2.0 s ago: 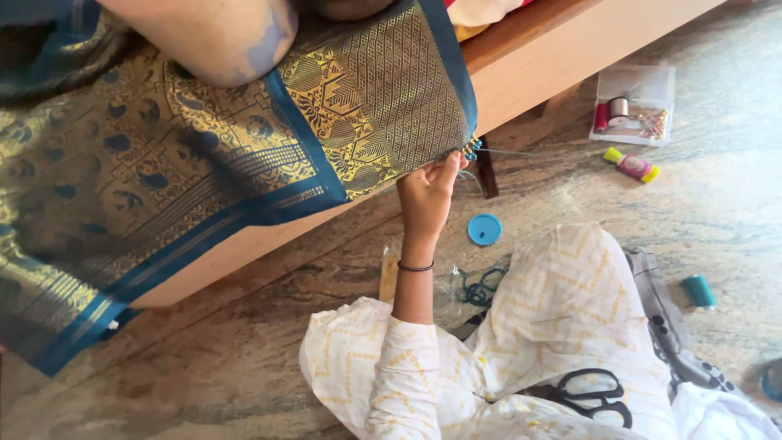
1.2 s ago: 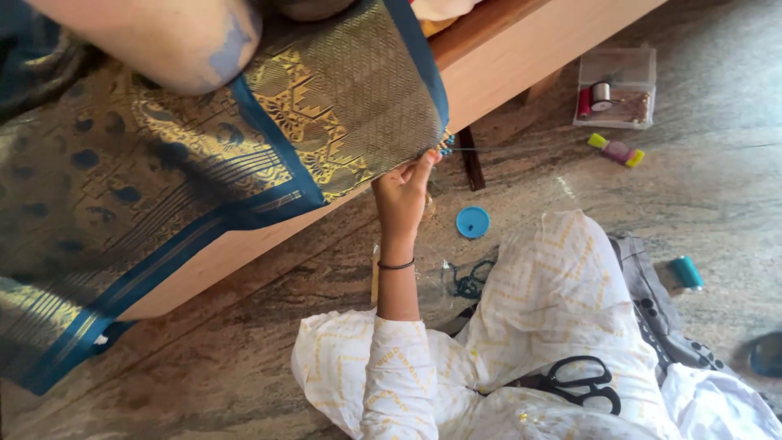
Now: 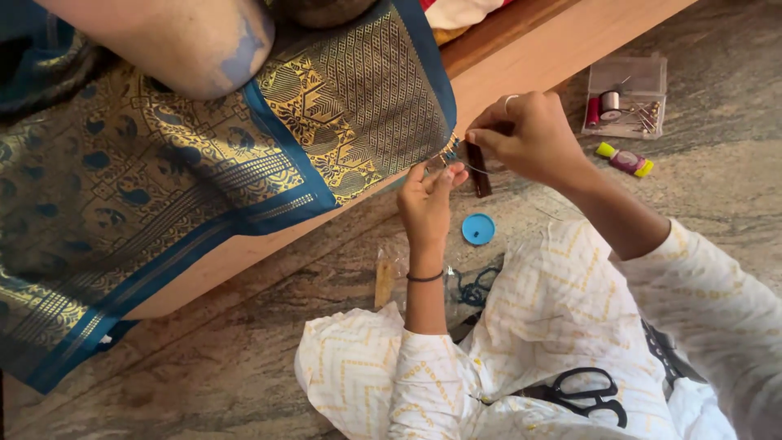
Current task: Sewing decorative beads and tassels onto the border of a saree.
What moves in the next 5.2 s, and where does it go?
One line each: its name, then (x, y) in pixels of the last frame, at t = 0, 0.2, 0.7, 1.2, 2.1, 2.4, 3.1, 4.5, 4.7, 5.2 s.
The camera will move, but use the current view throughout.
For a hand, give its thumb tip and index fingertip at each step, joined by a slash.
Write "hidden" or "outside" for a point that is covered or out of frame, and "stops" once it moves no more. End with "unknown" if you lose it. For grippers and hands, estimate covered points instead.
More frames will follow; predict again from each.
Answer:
sewing needle with teal thread: (470, 137) (457, 162) (476, 126) (464, 118) (447, 121) (450, 122) (445, 121) (444, 60) (469, 120) (458, 142)
blue and gold saree: (214, 159) (214, 157) (221, 155) (222, 152) (223, 152) stops
left hand: (448, 169)/(444, 158) (449, 169)/(444, 154) (453, 172)/(451, 157) (459, 160)/(448, 148) (456, 165)/(456, 163) (451, 168)/(448, 163) (449, 154)/(453, 151) (423, 148)/(427, 140) (428, 155)/(422, 139) (432, 161)/(444, 158)
right hand: (476, 137)/(479, 130) (466, 159)/(466, 156) (483, 130)/(479, 124) (471, 117)/(466, 110) (453, 113)/(448, 110) (460, 115)/(455, 115) (452, 115)/(450, 114) (468, 92)/(445, 83) (491, 109)/(475, 102) (484, 131)/(464, 127)

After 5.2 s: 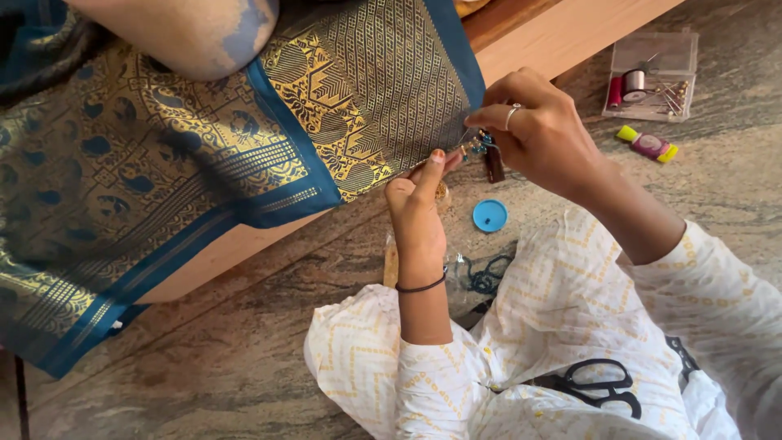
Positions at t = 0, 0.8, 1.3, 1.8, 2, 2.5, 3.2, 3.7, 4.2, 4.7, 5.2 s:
sewing needle with teal thread: (464, 137) (461, 143) (454, 145) (452, 149) (452, 149) (453, 154) (453, 154) (459, 153) stops
blue and gold saree: (225, 144) (226, 148) (218, 153) (220, 155) stops
left hand: (437, 156)/(449, 152) (434, 159)/(450, 158) (423, 164)/(445, 156) (428, 162)/(449, 162) (429, 163)/(450, 162) (432, 166)/(447, 164) stops
right hand: (493, 125)/(471, 121) (488, 132)/(469, 128) (477, 135)/(469, 131) (476, 140)/(465, 137) (477, 141)/(463, 137) (473, 145)/(465, 141) (480, 146)/(467, 144) (482, 142)/(462, 141) (488, 139)/(468, 138) (477, 144)/(464, 144) (478, 142)/(471, 136)

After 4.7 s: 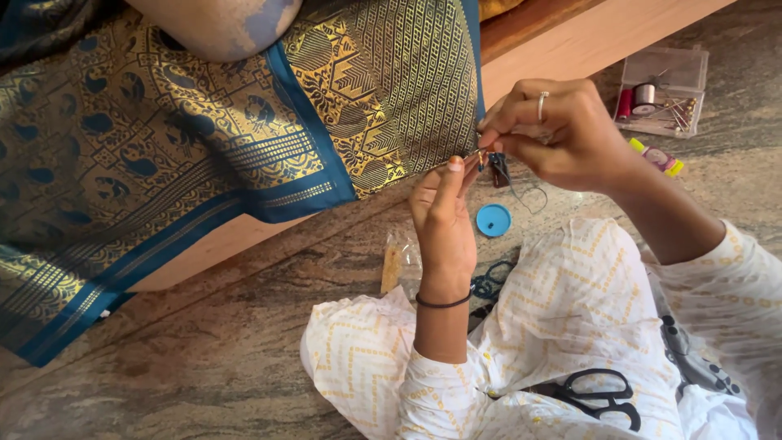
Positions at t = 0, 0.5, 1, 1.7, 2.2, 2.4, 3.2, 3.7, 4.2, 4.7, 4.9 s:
sewing needle with teal thread: (484, 150) (484, 147) (467, 157) (492, 358) (482, 288) (512, 361) (478, 251) (493, 257) (540, 318) (562, 325) (563, 325)
left hand: (454, 162)/(470, 162) (455, 164)/(470, 163) (457, 163)/(473, 159) (463, 190)/(481, 187) (471, 280)/(477, 277) (446, 204)/(460, 199) (472, 247)/(479, 254) (487, 254)/(496, 264) (529, 317)/(535, 326) (557, 346)/(561, 355) (558, 341)/(561, 350)
right hand: (502, 142)/(489, 140) (502, 139)/(496, 133) (495, 162)/(476, 145) (498, 343)/(503, 348) (495, 305)/(487, 289) (520, 371)/(519, 366) (538, 223)/(532, 217) (503, 226)/(502, 216) (504, 157)/(501, 150) (508, 142)/(492, 144) (498, 131)/(488, 134)

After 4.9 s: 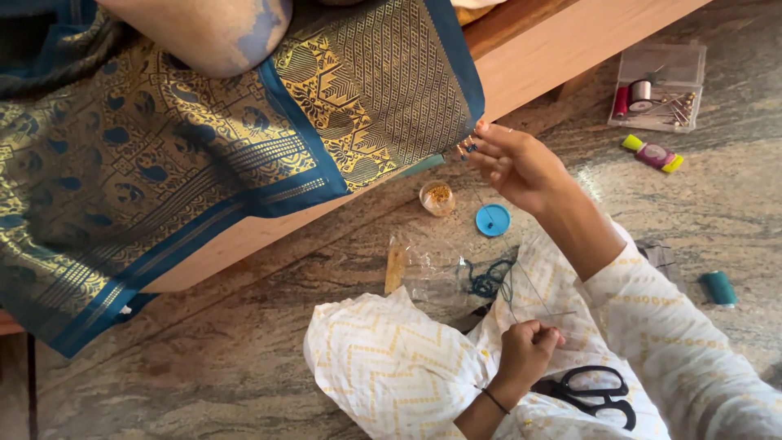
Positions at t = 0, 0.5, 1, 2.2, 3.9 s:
sewing needle with teal thread: (560, 315) (560, 316) (463, 204) (515, 229) (518, 284)
left hand: (555, 330)/(558, 340) (556, 328)/(557, 336) (420, 170)/(424, 159) (468, 173)/(478, 157) (512, 285)/(507, 286)
right hand: (482, 127)/(474, 130) (466, 153)/(467, 136) (480, 206)/(465, 208) (527, 230)/(516, 236) (755, 247)/(762, 256)

